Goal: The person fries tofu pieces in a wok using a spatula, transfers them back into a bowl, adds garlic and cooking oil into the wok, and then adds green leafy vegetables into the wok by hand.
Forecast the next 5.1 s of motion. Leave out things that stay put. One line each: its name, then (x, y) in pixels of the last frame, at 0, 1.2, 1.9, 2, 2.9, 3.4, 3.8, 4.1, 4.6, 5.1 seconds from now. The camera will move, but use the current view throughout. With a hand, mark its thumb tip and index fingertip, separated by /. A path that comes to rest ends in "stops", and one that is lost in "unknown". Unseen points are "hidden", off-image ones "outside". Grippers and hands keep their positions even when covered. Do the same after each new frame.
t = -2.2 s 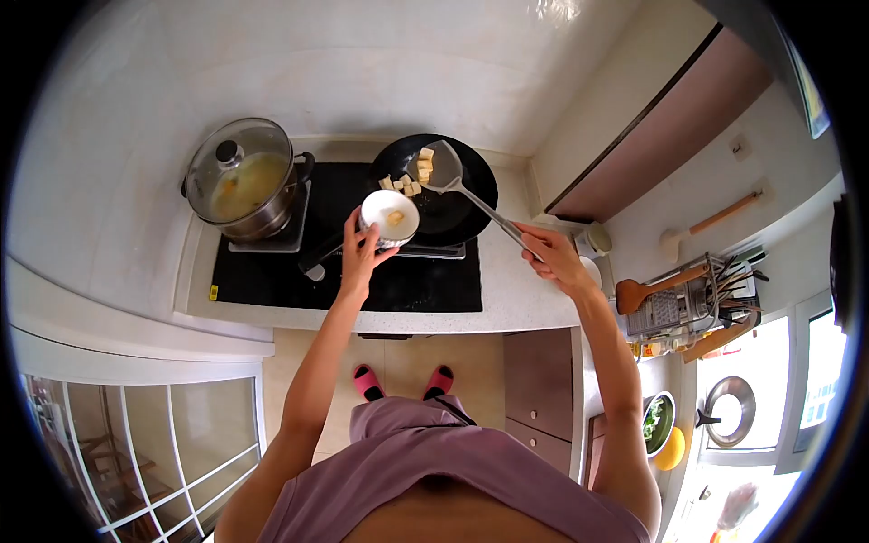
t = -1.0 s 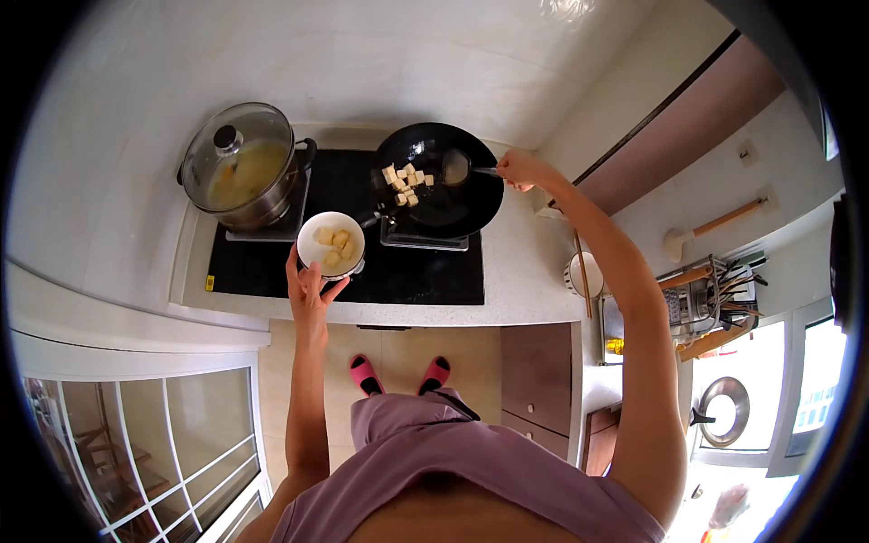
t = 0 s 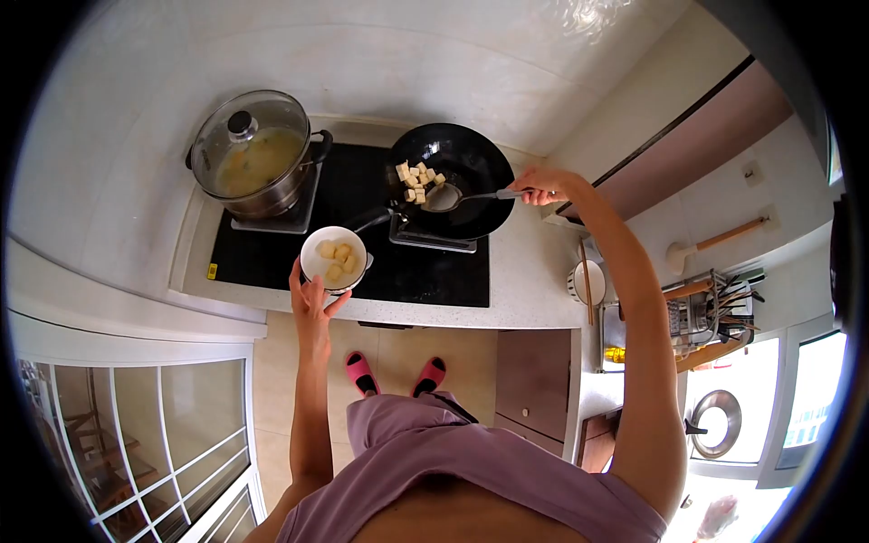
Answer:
small white bowl: (333, 258) (334, 251) (414, 196) (423, 193) (381, 270) (363, 285) (355, 281) (360, 274) (377, 252) (417, 207)
metal spatula: (471, 197) (449, 189) (510, 181) (514, 181) (482, 175) (464, 192) (461, 217) (452, 226) (464, 218) (482, 203)
fried tofu cubes: (417, 181) (410, 174) (468, 155) (472, 156) (421, 185) (415, 194) (416, 201) (411, 200) (422, 195) (417, 210)
left hand: (316, 275)/(303, 257) (315, 268)/(302, 250) (400, 200)/(386, 183) (410, 195)/(396, 179) (363, 281)/(350, 259) (345, 298)/(334, 278) (335, 295)/(322, 276) (339, 290)/(328, 269) (358, 262)/(344, 241) (399, 213)/(385, 196)
right hand: (513, 188)/(511, 197) (485, 209)/(477, 207) (563, 233)/(550, 224) (567, 239)/(555, 227) (513, 196)/(510, 192) (503, 198)/(498, 199) (512, 253)/(504, 241) (492, 270)/(486, 255) (507, 257)/(497, 250) (542, 281)/(538, 255)

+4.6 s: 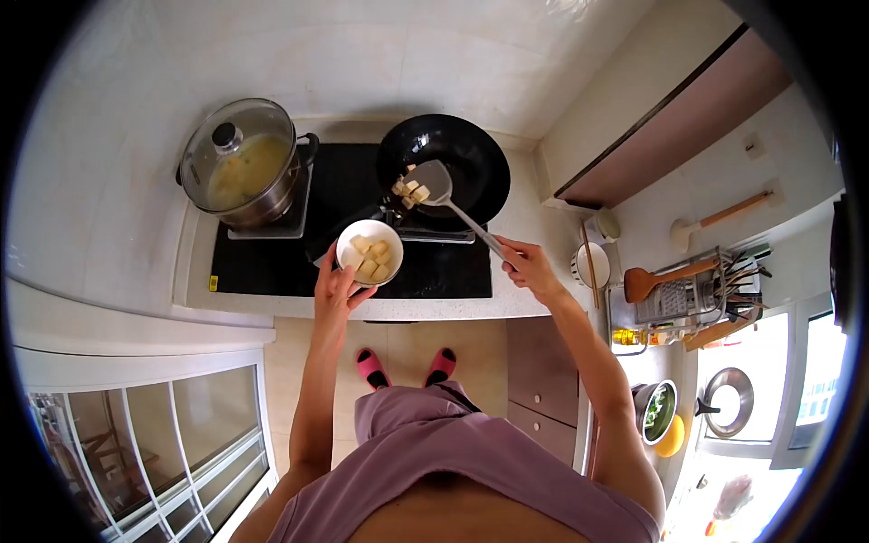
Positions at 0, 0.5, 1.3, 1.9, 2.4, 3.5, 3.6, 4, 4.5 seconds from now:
small white bowl: (369, 252) (406, 203) (343, 241) (348, 237) (380, 214) (357, 203) (354, 207) (345, 220) (347, 219)
metal spatula: (456, 210) (471, 195) (461, 205) (445, 233) (472, 207) (484, 193) (480, 194) (466, 210) (454, 225)
fried tofu cubes: (411, 190) (408, 206) (346, 247) (352, 243) (382, 219) (352, 209) (350, 213) (342, 226) (346, 226)
left hand: (350, 265)/(336, 244) (387, 212)/(374, 195) (323, 257)/(313, 238) (326, 252)/(317, 234) (363, 223)/(350, 205) (336, 221)/(326, 205) unknown
right hand: (503, 248)/(493, 240) (539, 271)/(533, 245) (482, 230)/(480, 213) (471, 257)/(463, 249) (514, 244)/(502, 234) (522, 236)/(518, 219) (519, 238)/(514, 221) (513, 246)/(507, 229) (496, 266)/(490, 251)

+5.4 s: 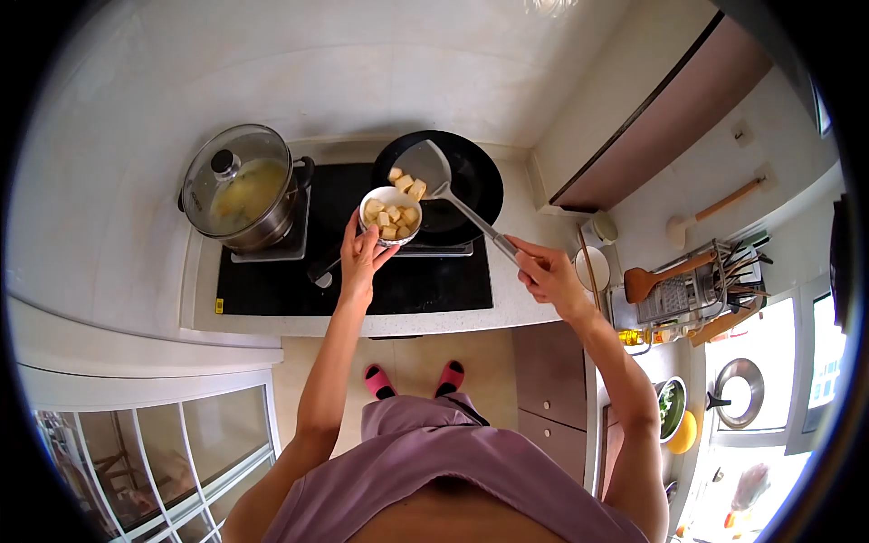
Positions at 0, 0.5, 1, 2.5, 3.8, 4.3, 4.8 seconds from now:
small white bowl: (390, 216) (398, 208) (337, 230) (541, 246) (554, 252) stops
metal spatula: (459, 204) (460, 190) (447, 208) (618, 254) (607, 276) (610, 331) (614, 323)
fried tofu cubes: (391, 217) (398, 209) (336, 232) (543, 246) (554, 252) stops
left hand: (373, 224)/(362, 210) (380, 217)/(369, 203) (318, 244)/(310, 230) (532, 250)/(520, 233) (452, 308)/(444, 300) (357, 238)/(335, 230) (363, 267)/(350, 251)
right hand: (519, 255)/(505, 242) (521, 264)/(518, 230) (481, 244)/(477, 228) (643, 319)/(633, 304) (620, 340)/(608, 329) (605, 399)/(597, 385) (607, 395)/(601, 380)

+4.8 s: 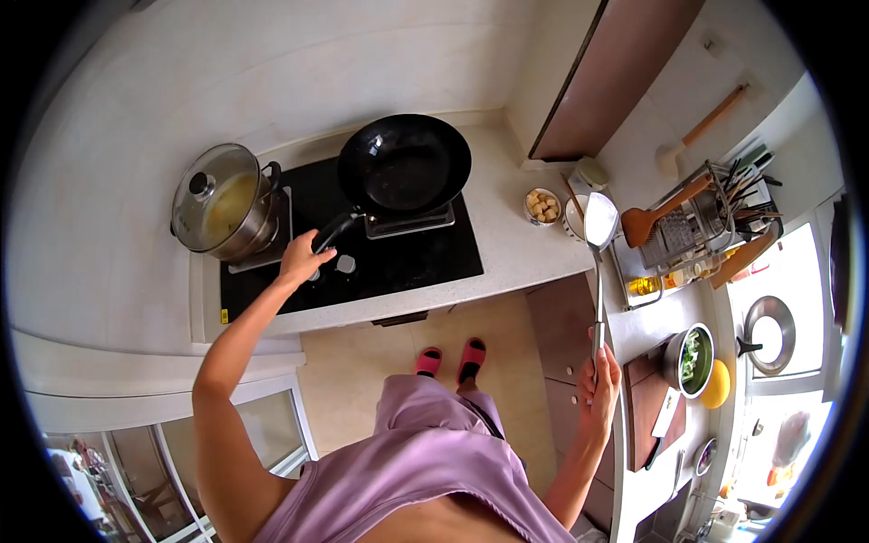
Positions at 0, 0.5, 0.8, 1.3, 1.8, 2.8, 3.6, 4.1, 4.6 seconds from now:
metal spatula: (599, 267) (679, 366) (672, 517) (629, 526) (632, 519) hidden hidden (626, 517) (626, 517)
cleaver with black handle: (664, 418) (664, 418) (664, 418) (665, 420) (655, 413) (536, 313) (360, 207) (682, 412) (676, 429)
garlic pieces: hidden hidden (668, 401) (668, 401) (655, 394) hidden (397, 182) stops
left hand: (335, 252)/(323, 239) (318, 241)/(309, 223) (549, 324)/(550, 314) (657, 452)/(661, 433) (636, 447)/(634, 435) (522, 380)/(509, 368) (358, 277)/(341, 277) (620, 458)/(636, 430) (640, 408)/(645, 399)
right hand: (603, 351)/(595, 334) (660, 447)/(659, 430) (654, 525)/(658, 520) (620, 521)/(628, 529) (630, 508)/(635, 519) (560, 294)/(563, 280) (450, 159)/(451, 160) (650, 433)/(652, 429) (655, 442)/(659, 448)

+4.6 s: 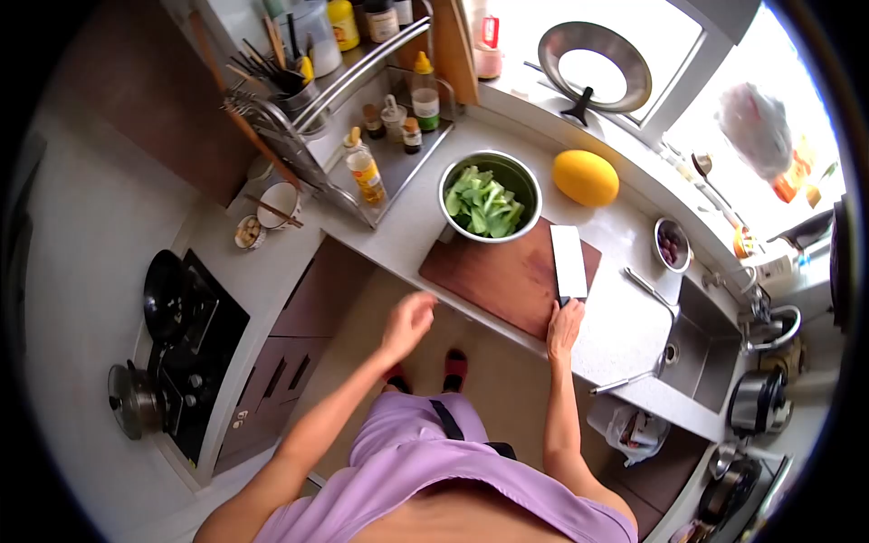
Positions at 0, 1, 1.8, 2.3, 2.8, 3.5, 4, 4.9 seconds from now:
cooking oil bottle with yellow label: (364, 170) (209, 278) (135, 355) (135, 347) (136, 342) (131, 339) (107, 330) (368, 145)
left hand: (431, 312)/(433, 298) (226, 285)/(209, 263) (140, 361)/(132, 351) (140, 353)/(131, 343) (140, 350)/(131, 339) (133, 340)/(130, 335) (103, 323)/(107, 322) (390, 151)/(356, 140)
right hand: (555, 302)/(568, 303) (402, 308)/(400, 297) (296, 366)/(297, 355) (292, 353)/(293, 343) (288, 350)/(289, 339) unknown

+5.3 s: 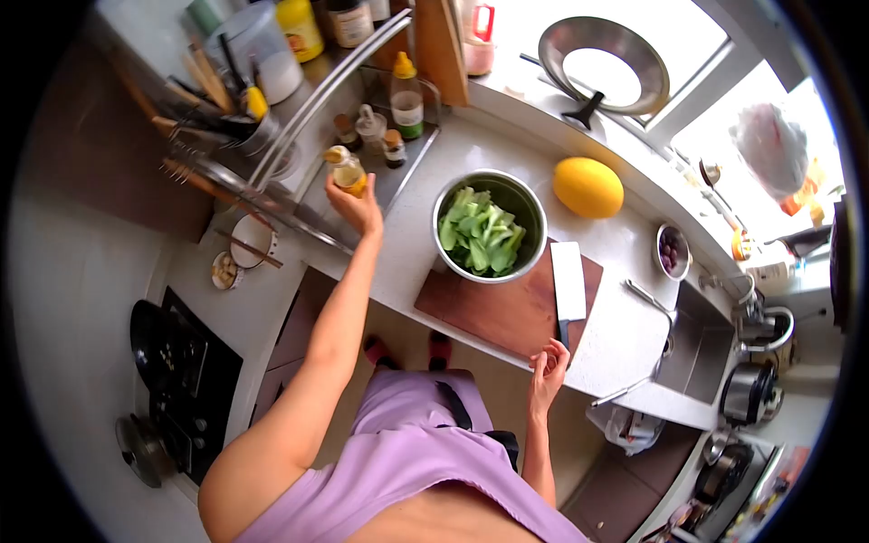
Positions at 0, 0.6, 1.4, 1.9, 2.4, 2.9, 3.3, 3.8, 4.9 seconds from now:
steel mixing bowl: (489, 225) (489, 225) (489, 225) (489, 225) (489, 225) (491, 226) (400, 335) (251, 409) (177, 408)
green leafy vegetables: (479, 233) (479, 233) (479, 233) (479, 233) (479, 233) (479, 232) (386, 353) (229, 437) (170, 417)
left hand: (374, 174)/(333, 172) (399, 259)/(360, 244) (174, 436)/(168, 438) (161, 448)/(156, 448) (174, 441)/(168, 440) (172, 453)/(161, 447) (279, 417)/(289, 383) (259, 452)/(267, 436) (195, 447)/(195, 428)
right hand: (544, 352)/(551, 341) (571, 333)/(579, 322) (398, 381)/(402, 367) (385, 397)/(388, 384) (448, 357)/(462, 340) (507, 257)/(497, 255) (460, 339)/(460, 332) (262, 446)/(209, 408) (184, 414)/(142, 399)

